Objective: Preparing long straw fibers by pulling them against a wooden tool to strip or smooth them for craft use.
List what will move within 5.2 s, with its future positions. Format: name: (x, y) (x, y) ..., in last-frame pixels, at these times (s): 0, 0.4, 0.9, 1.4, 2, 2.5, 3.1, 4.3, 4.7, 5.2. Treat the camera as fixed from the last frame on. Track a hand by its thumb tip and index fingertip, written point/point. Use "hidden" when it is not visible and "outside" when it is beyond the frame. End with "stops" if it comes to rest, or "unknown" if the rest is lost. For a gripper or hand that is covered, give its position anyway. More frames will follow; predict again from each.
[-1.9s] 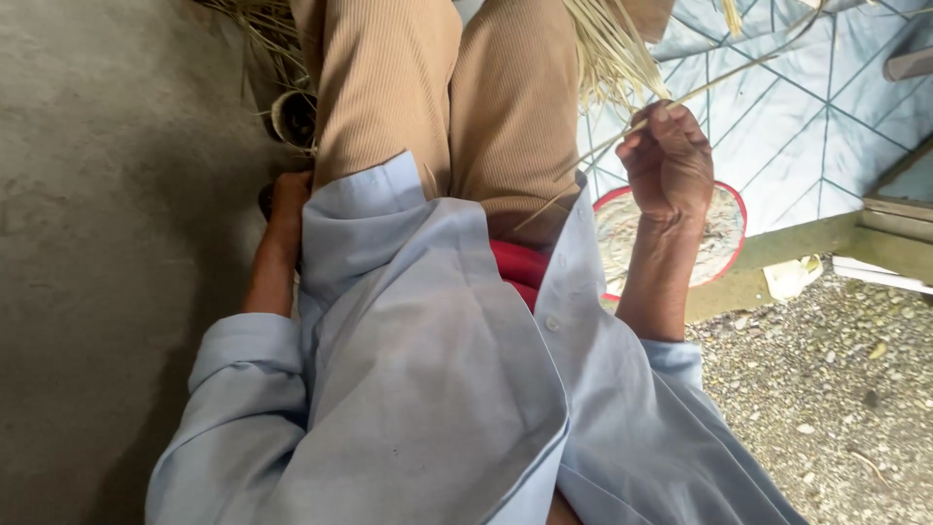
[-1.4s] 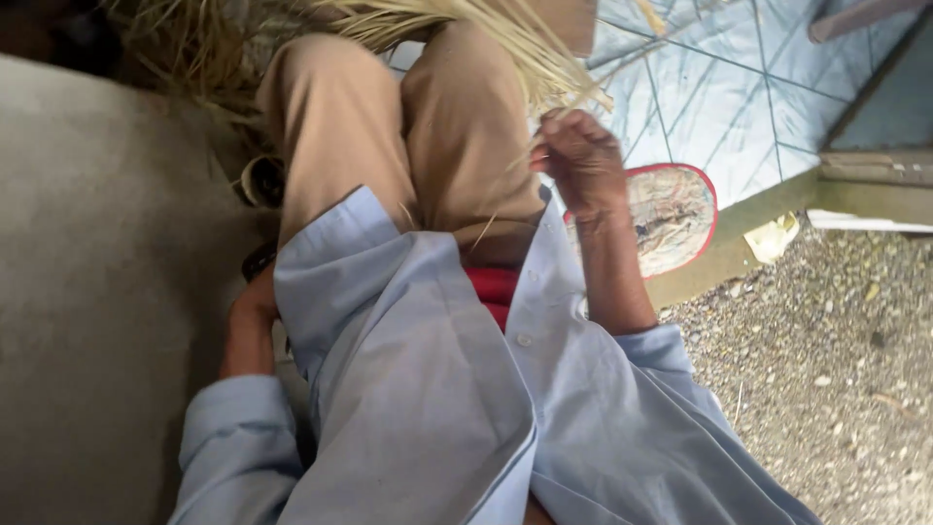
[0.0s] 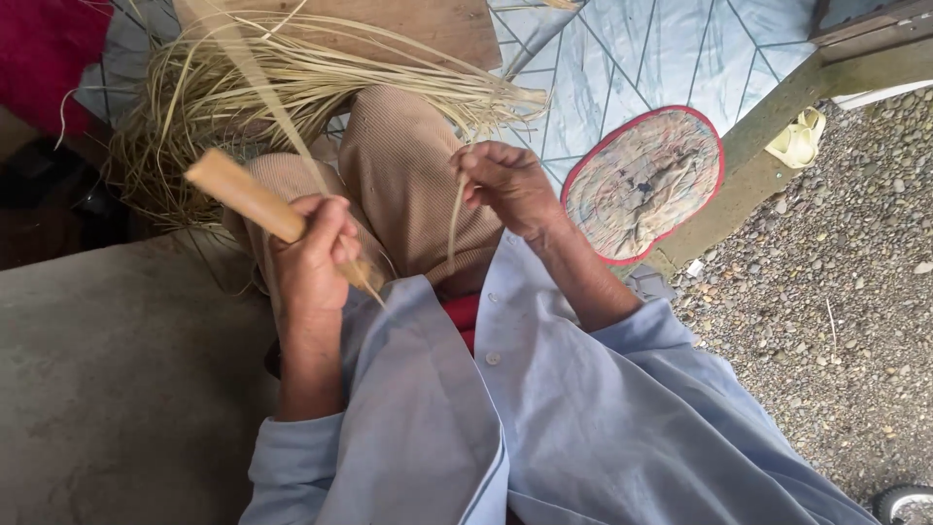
flat bamboo scraping tool: (284, 222) (286, 209) (303, 153) (340, 146) (346, 138) (389, 181) (400, 196) (140, 220) outside (163, 352)
long straw fiber: (461, 190) (492, 150) (407, 148) (387, 148) (387, 143) (425, 185) (413, 216) (303, 186) (127, 211) (144, 261)
left hand: (340, 200)/(338, 197) (338, 190)/(337, 189) (360, 150)/(356, 154) (395, 160)/(391, 161) (396, 144)/(388, 148) (400, 202)/(375, 222) (394, 224)/(383, 229) (189, 181)/(193, 208) outside/(32, 246) (180, 348)/(174, 355)
right hand: (464, 159)/(458, 162) (482, 164)/(476, 162) (402, 180)/(397, 178) (383, 205)/(389, 211) (386, 201)/(390, 194) (424, 163)/(417, 141) (425, 217)/(423, 212) (440, 198)/(438, 208) (467, 178)/(459, 184) (453, 163)/(448, 169)

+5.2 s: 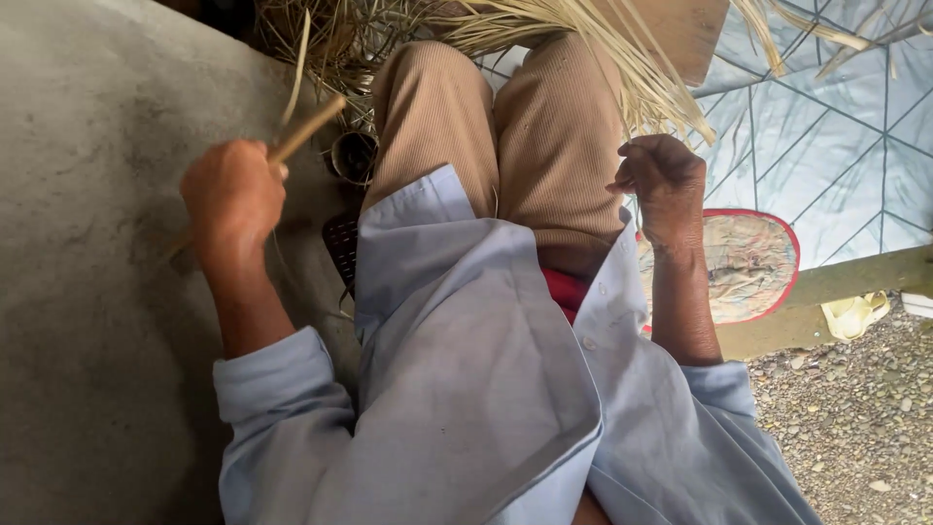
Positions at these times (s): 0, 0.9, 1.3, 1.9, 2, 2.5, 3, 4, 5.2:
flat bamboo scraping tool: (265, 165) (601, 103) (478, 1) (568, 123) (506, 12) (651, 144) outside (456, 27) (566, 58)
long straw fiber: (299, 73) (476, 79) (538, 185) (603, 171) (577, 134) (609, 251) (696, 238) (517, 61) (635, 30)
left hand: (282, 170)/(270, 174) (609, 110)/(579, 130) outside/(475, 14) (601, 89)/(581, 84) (546, 15)/(535, 32) (667, 159)/(610, 170) outside/(485, 18) (548, 62)/(519, 63) (636, 108)/(625, 92)
right hand: (630, 152)/(620, 154) (580, 180)/(580, 201) (621, 236)/(616, 253) (614, 193)/(612, 210) (615, 205)/(608, 225) (618, 181)/(619, 201) (714, 215)/(706, 225) (641, 129)/(631, 123) (629, 132)/(595, 107)

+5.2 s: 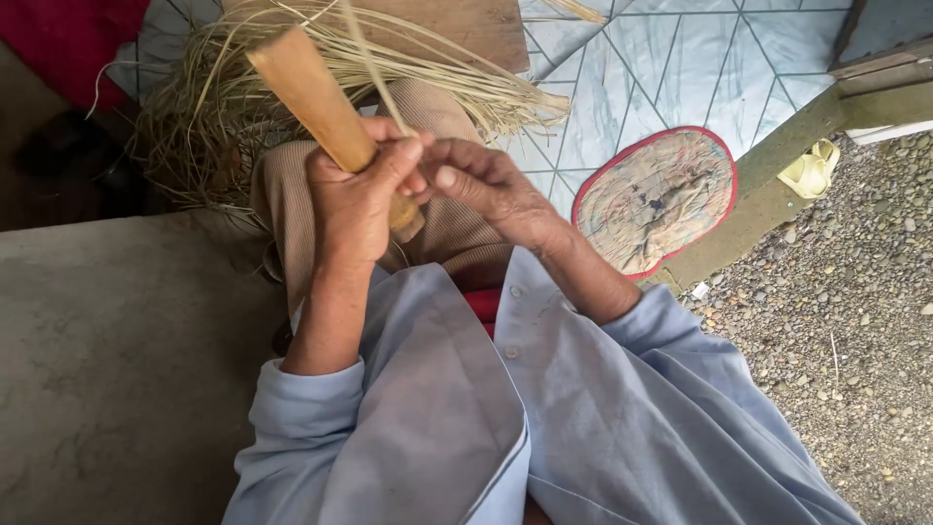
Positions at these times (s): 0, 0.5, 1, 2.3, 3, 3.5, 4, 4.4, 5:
flat bamboo scraping tool: (343, 134) (225, 166) (72, 207) (456, 158) (273, 138) (244, 149) (425, 173) (331, 139) (432, 155)
long straw fiber: (382, 88) (277, 137) (198, 165) (357, 182) (398, 163) (384, 189) (460, 225) (443, 197) (331, 192)
right hand: (420, 170)/(396, 157) (553, 151)/(546, 158) (549, 157)/(554, 150) (460, 204)/(468, 217) (528, 194)/(520, 206) (485, 230)/(484, 245) (488, 229)/(502, 243) (556, 238)/(546, 249) (445, 219)/(446, 233)

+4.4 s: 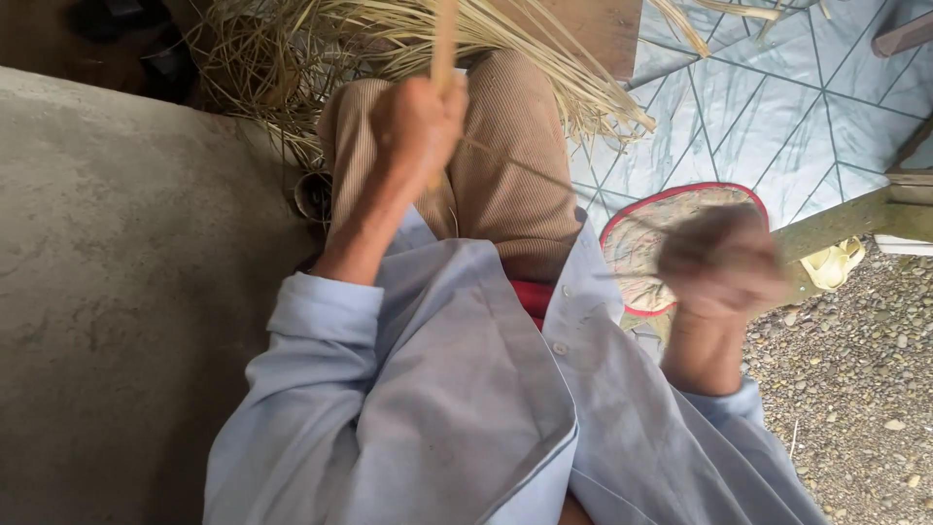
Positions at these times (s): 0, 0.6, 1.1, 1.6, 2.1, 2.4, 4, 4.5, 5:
flat bamboo scraping tool: (440, 80) (532, 129) (282, 49) (485, 188) (311, 15) (490, 103) (301, 74) (420, 29) (427, 53)
long straw fiber: (539, 172) (423, 133) (743, 258) hidden hidden hidden hidden hidden hidden
left hand: (473, 88)/(459, 127) (544, 134)/(514, 156) (293, 12)/(309, 57) (528, 167)/(534, 169) (352, 13)/(369, 43) (529, 131)/(532, 130) (352, 78)/(352, 69) (472, 61)/(474, 50) (477, 80)/(477, 74)
right hand: (646, 246)/(637, 253) (526, 196)/(523, 210) (782, 265)/(760, 271) (582, 197)/(581, 209) (753, 211)/(778, 230) (635, 177)/(621, 178) unknown

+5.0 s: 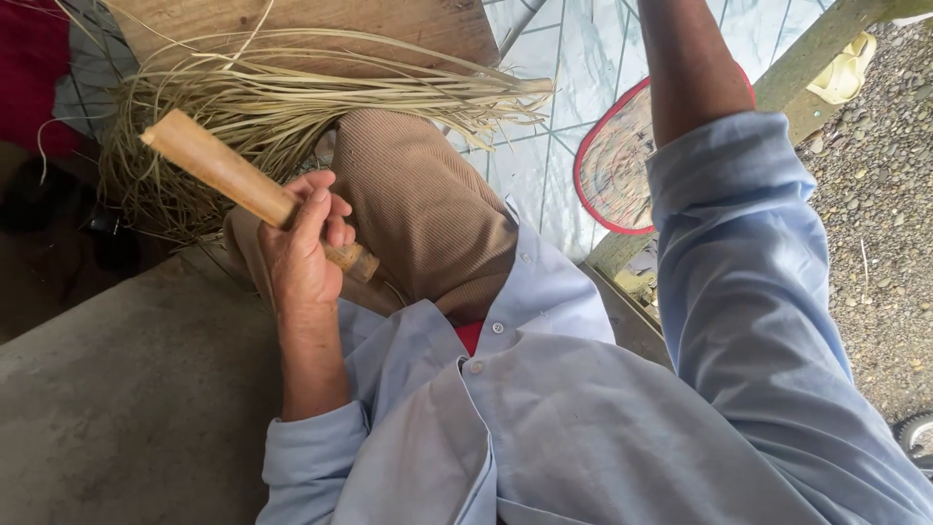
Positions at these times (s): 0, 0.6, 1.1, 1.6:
left hand: (325, 189)/(325, 177) (309, 202)/(313, 191) (318, 203)/(321, 193) (323, 198)/(330, 188)
right hand: outside/(606, 9) (590, 1)/(588, 19) unknown

